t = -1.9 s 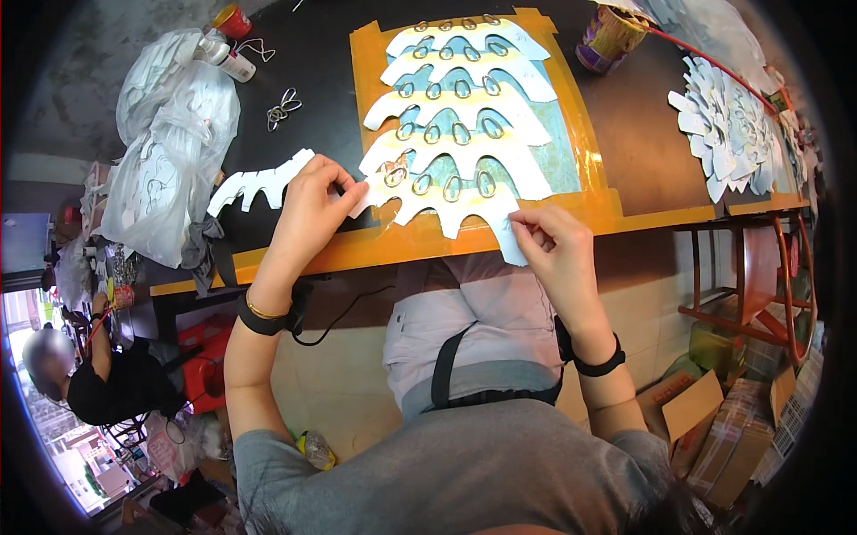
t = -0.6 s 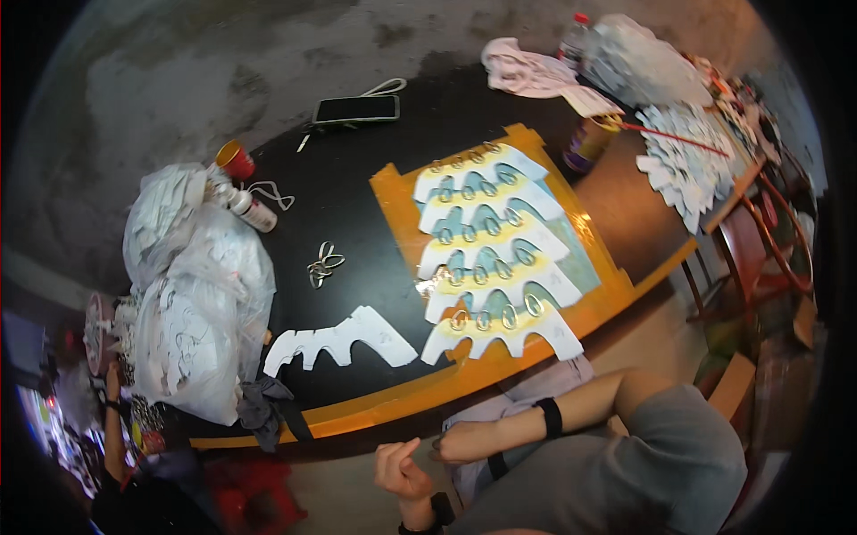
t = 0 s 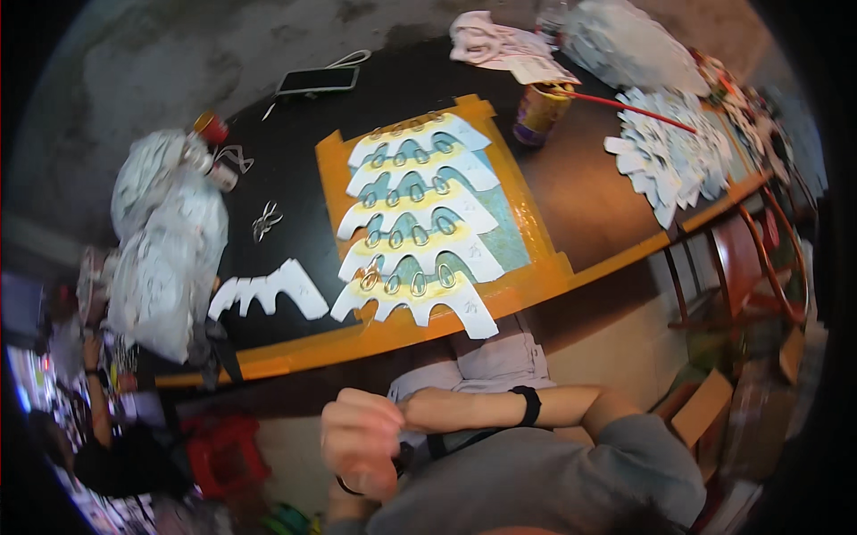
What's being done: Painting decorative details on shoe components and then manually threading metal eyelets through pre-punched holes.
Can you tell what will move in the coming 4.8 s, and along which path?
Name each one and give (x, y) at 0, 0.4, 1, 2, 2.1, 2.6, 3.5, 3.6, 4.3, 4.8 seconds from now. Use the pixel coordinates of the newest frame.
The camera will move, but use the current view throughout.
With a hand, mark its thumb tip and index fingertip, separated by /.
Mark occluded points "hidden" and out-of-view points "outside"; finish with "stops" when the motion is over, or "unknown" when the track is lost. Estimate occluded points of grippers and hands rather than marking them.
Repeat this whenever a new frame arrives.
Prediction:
white scalloped shoe piece with four metal rings: (415, 134) (415, 134) (415, 134) (415, 134) (402, 138) (403, 135) (514, 221) (551, 248) (576, 255) (574, 273)
left hand: (390, 453)/(378, 426) outside outside (339, 162)/(342, 163) (338, 152)/(336, 157) (353, 149)/(346, 155) (450, 250)/(453, 250) (510, 296)/(515, 294) (561, 317)/(563, 316) (564, 311)/(582, 306)
right hand: (403, 431)/(403, 423) (454, 396)/(451, 391) (441, 414)/(440, 406) (485, 154)/(473, 147) (465, 133)/(454, 126) (449, 126)/(450, 112) (570, 180)/(560, 170) (589, 202)/(581, 192) (594, 304)/(589, 304) (588, 326)/(585, 339)

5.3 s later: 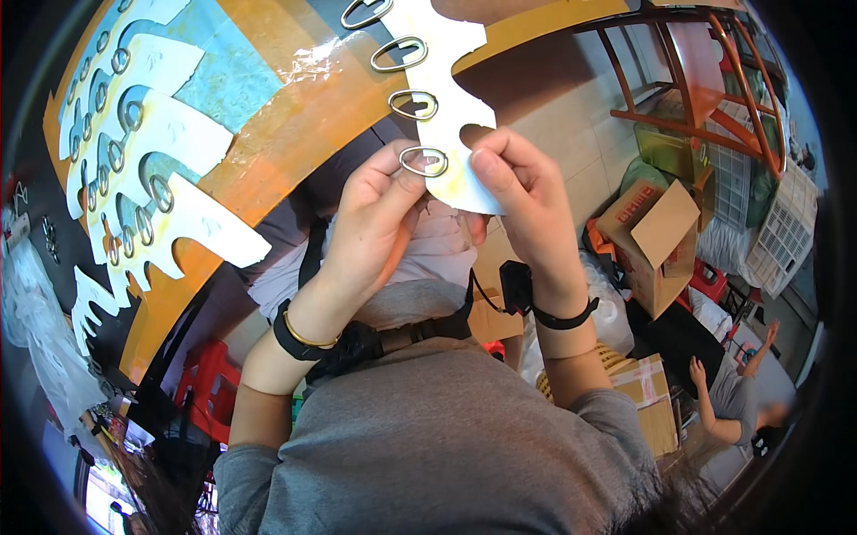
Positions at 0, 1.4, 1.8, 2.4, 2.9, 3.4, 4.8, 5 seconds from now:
white scalloped shoe piece with four metal rings: (435, 70) (397, 71) (394, 68) (398, 66) (399, 72) (400, 68) (433, 72) (432, 67)
left hand: (422, 156)/(443, 152) (380, 165)/(406, 165) (390, 164)/(415, 162) (406, 172)/(411, 167) (375, 160)/(405, 154) (399, 172)/(420, 173) (415, 178)/(420, 165) (413, 178)/(417, 164)
right hand: (482, 155)/(464, 171) (447, 129)/(447, 143) (445, 178)/(458, 170) (429, 171)/(443, 163) (437, 185)/(446, 179) (424, 183)/(440, 168) (446, 172)/(451, 167) (442, 162)/(448, 159)

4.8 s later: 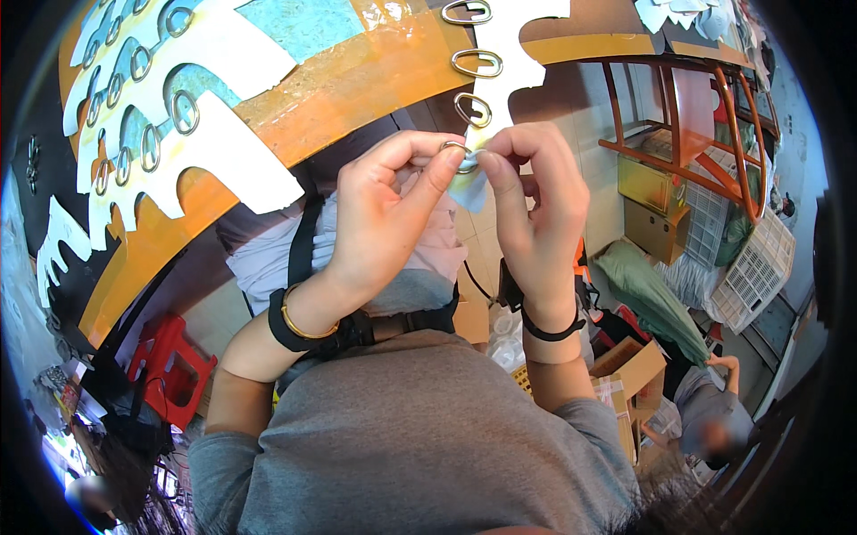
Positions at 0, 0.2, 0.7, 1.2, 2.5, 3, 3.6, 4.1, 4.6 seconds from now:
white scalloped shoe piece with four metal rings: (503, 64) (504, 60) (484, 52) (474, 51) (503, 51) (483, 48) (480, 58) (482, 64) (482, 76)
left hand: (456, 157)/(460, 148) (455, 157)/(457, 146) (459, 162)/(462, 152) (456, 159)/(460, 158) (455, 163)/(456, 153) (456, 162)/(455, 147) (470, 167)/(474, 160) (493, 135)/(499, 143) (490, 142)/(491, 144)
right hand: (488, 157)/(498, 153) (487, 147)/(495, 145) (488, 144)/(495, 139) (478, 169)/(491, 158) (479, 149)/(483, 146) (479, 147)/(485, 144) (482, 147)/(513, 133) (505, 158)/(522, 154) (514, 165)/(528, 161)

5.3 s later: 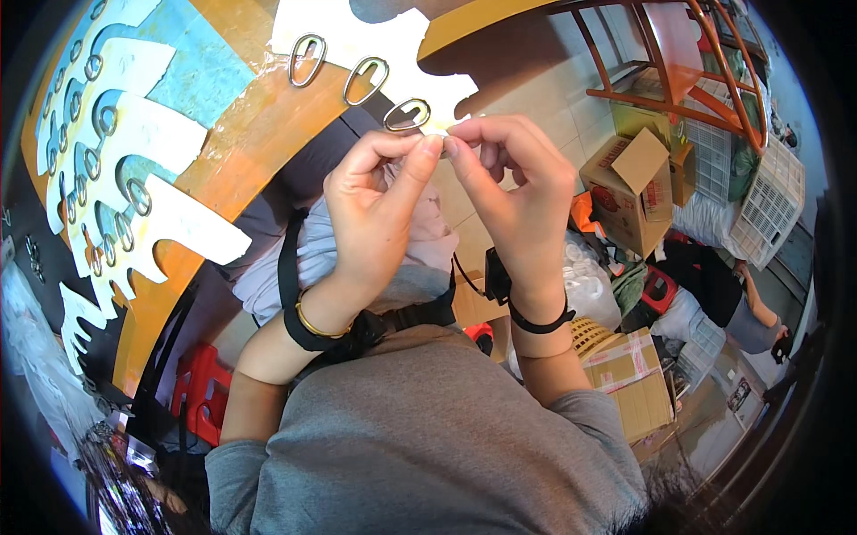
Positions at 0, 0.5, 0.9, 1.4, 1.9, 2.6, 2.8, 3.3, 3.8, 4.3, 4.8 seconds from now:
white scalloped shoe piece with four metal rings: (399, 72) (401, 76) (401, 77) (409, 79) (405, 66) (377, 94) (377, 93) (379, 106) (392, 93) (382, 94) (382, 102)
left hand: (432, 149)/(431, 145) (435, 153)/(431, 151) (435, 153)/(427, 155) (442, 147)/(413, 133) (451, 123)/(431, 101) (452, 117)/(455, 99) (460, 116)/(452, 92) (460, 142)/(453, 112) (462, 125)/(445, 93) (458, 132)/(445, 96) (463, 142)/(449, 101)
right hand: (456, 149)/(466, 132) (454, 156)/(469, 152) (451, 136)/(474, 127) (463, 138)/(488, 122) (491, 147)/(507, 127) (481, 135)/(503, 125) (481, 135)/(498, 129) (489, 138)/(504, 140) (583, 141)/(586, 132) (479, 137)/(497, 128) (487, 134)/(511, 130)

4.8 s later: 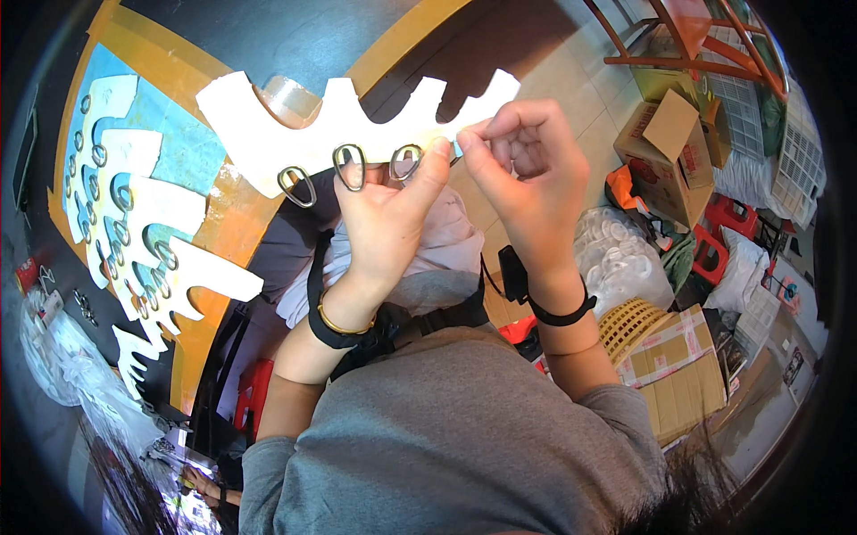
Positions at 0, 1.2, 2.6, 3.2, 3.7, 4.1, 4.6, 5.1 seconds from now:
white scalloped shoe piece with four metal rings: (355, 134) (343, 121) (341, 124) (353, 126) (348, 124) (345, 129) (355, 122) (352, 123)
left hand: (444, 154)/(422, 115) (441, 127)/(430, 103) (444, 132)/(431, 111) (455, 141)/(455, 129) (439, 137)/(447, 131) (448, 149)/(449, 134) (468, 161)/(456, 143) (465, 170)/(455, 163)
right hand: (468, 141)/(489, 133) (464, 144)/(477, 140) (466, 144)/(473, 153) (483, 140)/(487, 156) (473, 147)/(480, 157) (471, 153)/(478, 155) (505, 147)/(530, 131) (461, 159)/(485, 153)

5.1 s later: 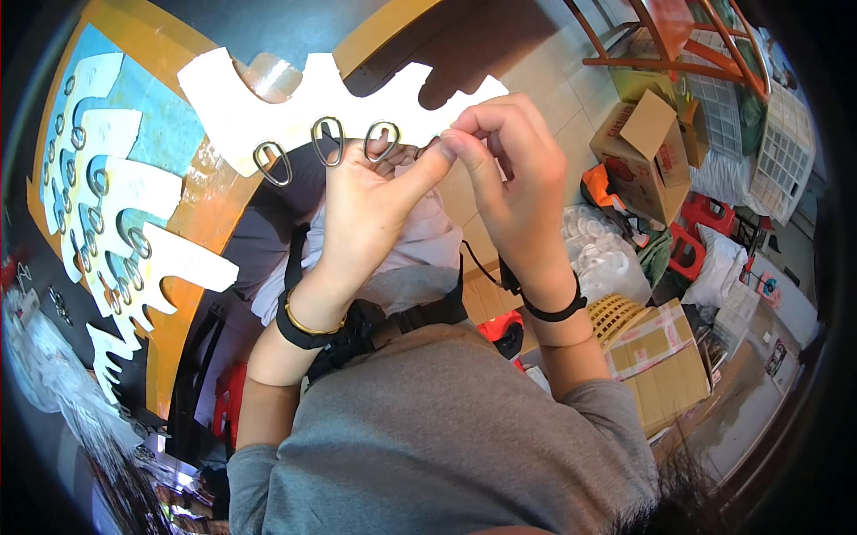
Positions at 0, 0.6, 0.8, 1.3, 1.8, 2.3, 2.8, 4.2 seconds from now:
white scalloped shoe piece with four metal rings: (335, 106) (340, 80) (327, 87) (318, 88) (328, 87) (331, 91) (340, 96) (314, 110)
left hand: (448, 154)/(437, 147) (442, 157)/(433, 138) (430, 163)/(424, 132) (422, 165)/(423, 133) (426, 161)/(420, 153) (419, 167)/(408, 168) (420, 177)/(406, 179) (412, 177)/(406, 159)
right hand: (444, 143)/(468, 137) (445, 122)/(460, 125) (433, 124)/(449, 128) (420, 134)/(440, 131) (451, 133)/(468, 116) (425, 158)/(442, 142) (427, 164)/(444, 152) (429, 166)/(438, 157)

